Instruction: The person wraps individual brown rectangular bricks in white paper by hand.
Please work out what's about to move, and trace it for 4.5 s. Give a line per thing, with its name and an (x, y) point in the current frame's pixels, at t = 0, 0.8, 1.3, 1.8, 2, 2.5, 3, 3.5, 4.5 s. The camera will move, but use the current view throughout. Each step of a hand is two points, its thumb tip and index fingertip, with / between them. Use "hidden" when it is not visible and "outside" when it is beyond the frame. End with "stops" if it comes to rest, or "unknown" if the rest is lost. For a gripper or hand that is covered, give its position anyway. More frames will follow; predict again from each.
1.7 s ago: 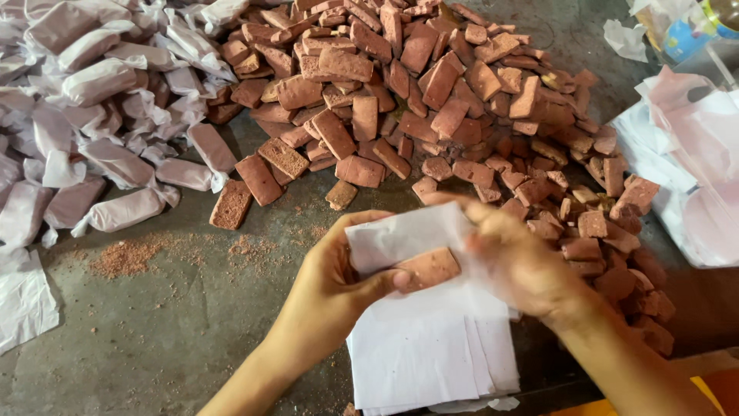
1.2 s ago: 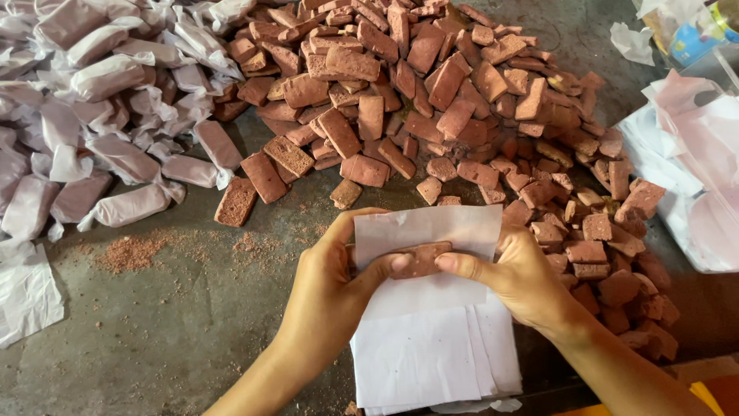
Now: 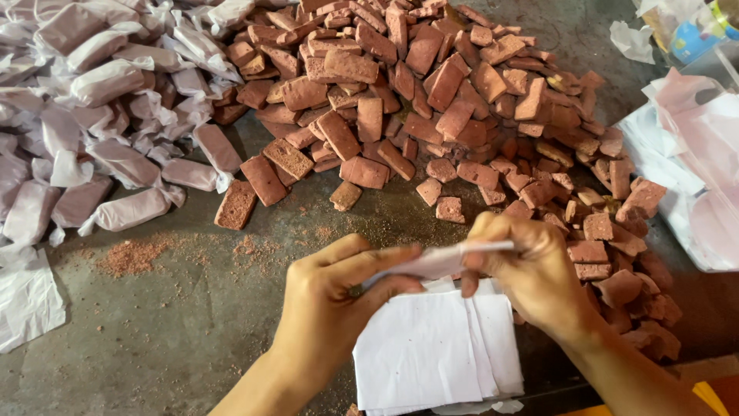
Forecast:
stack of white paper sheets: (436, 349) (436, 349) (423, 302) (394, 309) (360, 264) (395, 307) (407, 306) (410, 340) (410, 340)
brown rectangular brick: hidden hidden hidden hidden hidden hidden hidden (488, 194) (428, 237)
white wrapping sheet: hidden hidden hidden hidden hidden hidden hidden (370, 306) (418, 228)
left hand: (417, 284)/(419, 248) (374, 264)/(339, 188) (369, 279)/(363, 278) (352, 285)/(361, 264) (270, 261)/(294, 216) (355, 273)/(350, 257) (362, 266)/(338, 251) (359, 260)/(359, 264) (411, 237)/(393, 191)
right hand: (472, 258)/(473, 263) (488, 276)/(487, 277) (557, 341)/(548, 324) (462, 206)/(437, 201) (485, 237)/(460, 239) (492, 236)/(475, 212) (440, 211)/(421, 175) (544, 254)/(547, 246) (435, 250)/(458, 149)

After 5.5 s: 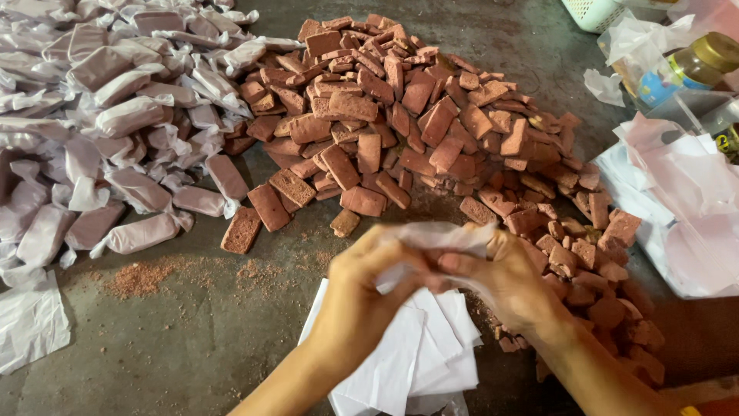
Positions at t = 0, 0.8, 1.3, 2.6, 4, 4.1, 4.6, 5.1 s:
brown rectangular brick: (432, 257) (427, 261) (439, 292) hidden hidden hidden hidden hidden
white wrapping sheet: (432, 240) (427, 260) (439, 291) hidden hidden hidden hidden hidden
brown rectangular brick: (478, 211) (478, 211) (478, 211) (417, 283) (440, 273) (437, 276) (432, 274) hidden
white wrapping sheet: hidden hidden hidden (401, 262) (440, 268) (442, 274) (432, 274) hidden
left hand: (442, 280)/(433, 280) (428, 280)/(429, 244) (442, 323)/(430, 323) (415, 299)/(396, 263) (442, 318)/(439, 267) (425, 290)/(432, 274) (399, 273)/(384, 300) (386, 292)/(350, 251)
right hand: (442, 267)/(414, 235) (474, 247)/(469, 246) (441, 264)/(447, 260) (434, 289)/(451, 268) (459, 273)/(468, 268) (456, 290)/(460, 272) (467, 268)/(476, 273) (522, 232)/(532, 193)

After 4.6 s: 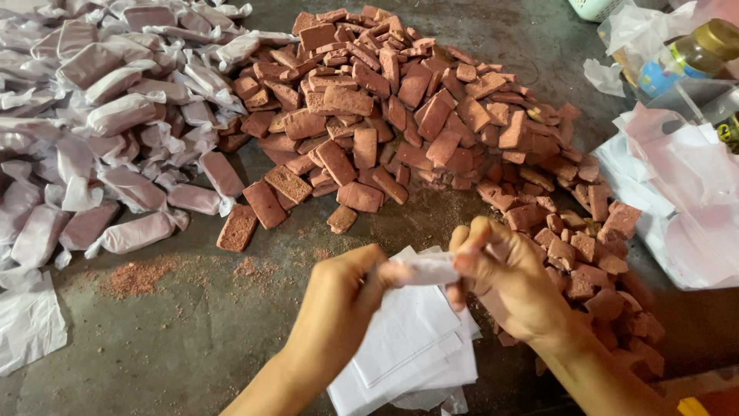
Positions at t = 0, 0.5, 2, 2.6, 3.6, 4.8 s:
brown rectangular brick: (524, 250) (524, 250) (417, 281) (418, 259) (410, 251) (431, 282)
white wrapping sheet: hidden (396, 316) (418, 260) (419, 246) (425, 245) (430, 280)
left hand: (395, 269)/(379, 296) (382, 287)/(346, 247) (406, 266)/(386, 216) (399, 267)/(392, 220) (411, 257)/(393, 264) (429, 309)/(430, 300)
right hand: (462, 263)/(472, 268) (519, 226)/(529, 186) (434, 276)/(422, 254) (445, 265)/(434, 266) (509, 289)/(457, 283) (441, 253)/(439, 244)

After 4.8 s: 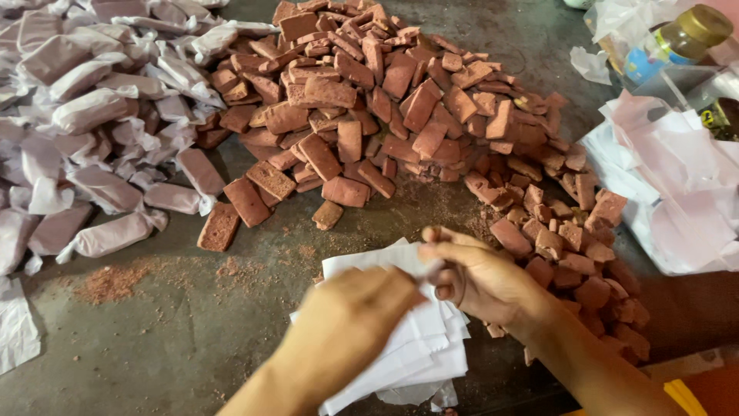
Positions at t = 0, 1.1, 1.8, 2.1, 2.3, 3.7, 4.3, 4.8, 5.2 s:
brown rectangular brick: (510, 237) (476, 207) (411, 266) (407, 263) (406, 265) (414, 272) (426, 259) hidden hidden
white wrapping sheet: hidden (370, 263) (411, 250) (410, 250) (411, 253) (421, 268) (427, 258) hidden hidden
white wrapping sheet: hidden hidden (289, 267) (289, 267) (289, 267) (289, 267) (289, 267) (289, 267) (338, 237)
left hand: (415, 302)/(416, 293) (346, 228)/(342, 223) (396, 263)/(384, 219) (391, 273)/(388, 219) (388, 274)/(394, 219) (411, 276)/(420, 268) (406, 281)/(412, 276) (248, 187)/(210, 121) (316, 246)/(307, 219)
right hand: (429, 246)/(426, 237) (486, 218)/(485, 186) (437, 265)/(435, 179) (435, 260)/(439, 272) (431, 267)/(419, 255) (449, 278)/(446, 272) (465, 244)/(458, 228) (481, 196)/(477, 189) (533, 183)/(537, 167)

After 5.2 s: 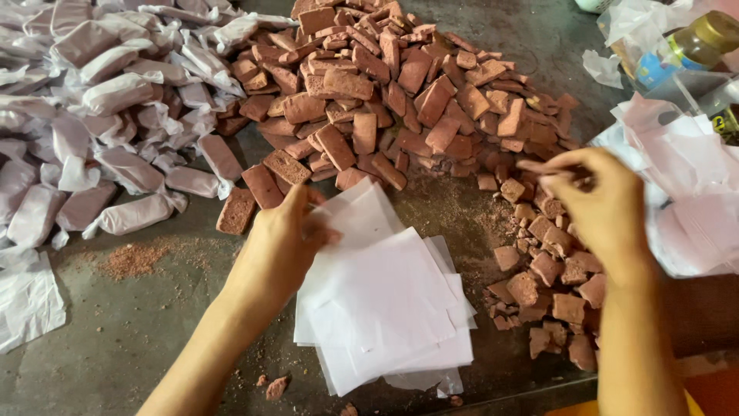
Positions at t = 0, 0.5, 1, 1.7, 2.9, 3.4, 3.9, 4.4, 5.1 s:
brown rectangular brick: (536, 168) (477, 211) (414, 260) (414, 253) (430, 250) (422, 259) (423, 250) (450, 268) hidden
white wrapping sheet: (352, 225) (359, 238) (408, 253) (414, 245) (431, 237) (420, 250) (423, 249) (450, 269) hidden
left hand: (330, 234)/(322, 208) (351, 222)/(325, 235) (417, 283)/(409, 216) (401, 258)/(401, 212) (430, 268)/(427, 267) (421, 257)/(421, 243) (418, 262)/(419, 238) (444, 304)/(410, 301) (351, 257)/(352, 253)
right hand: (544, 180)/(549, 165) (494, 223)/(493, 195) (447, 259)/(453, 227) (439, 263)/(431, 256) (444, 261)/(425, 251) (457, 260)/(460, 260) (460, 238)/(452, 232) (474, 239)/(495, 238) (413, 210)/(412, 201)

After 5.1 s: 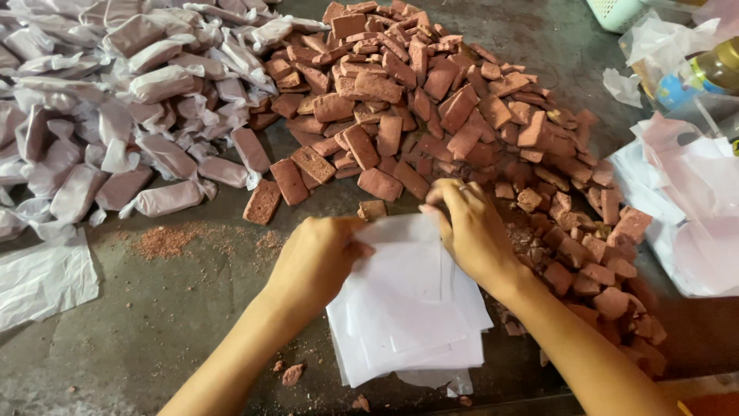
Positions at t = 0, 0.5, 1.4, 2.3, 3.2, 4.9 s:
brown rectangular brick: (411, 179) (468, 176) (423, 233) (427, 233) (434, 242) (432, 236)
white wrapping sheet: (398, 248) (378, 209) (424, 222) (427, 225) (436, 241) (436, 239)
left hand: (368, 253)/(369, 250) (366, 216)/(356, 203) (439, 255)/(414, 196) (420, 234)/(428, 224) (425, 245)/(419, 222) (404, 221)/(395, 257)
right hand: (431, 212)/(430, 203) (467, 190)/(489, 158) (442, 236)/(437, 227) (447, 250)/(440, 243) (452, 251)/(443, 229) unknown

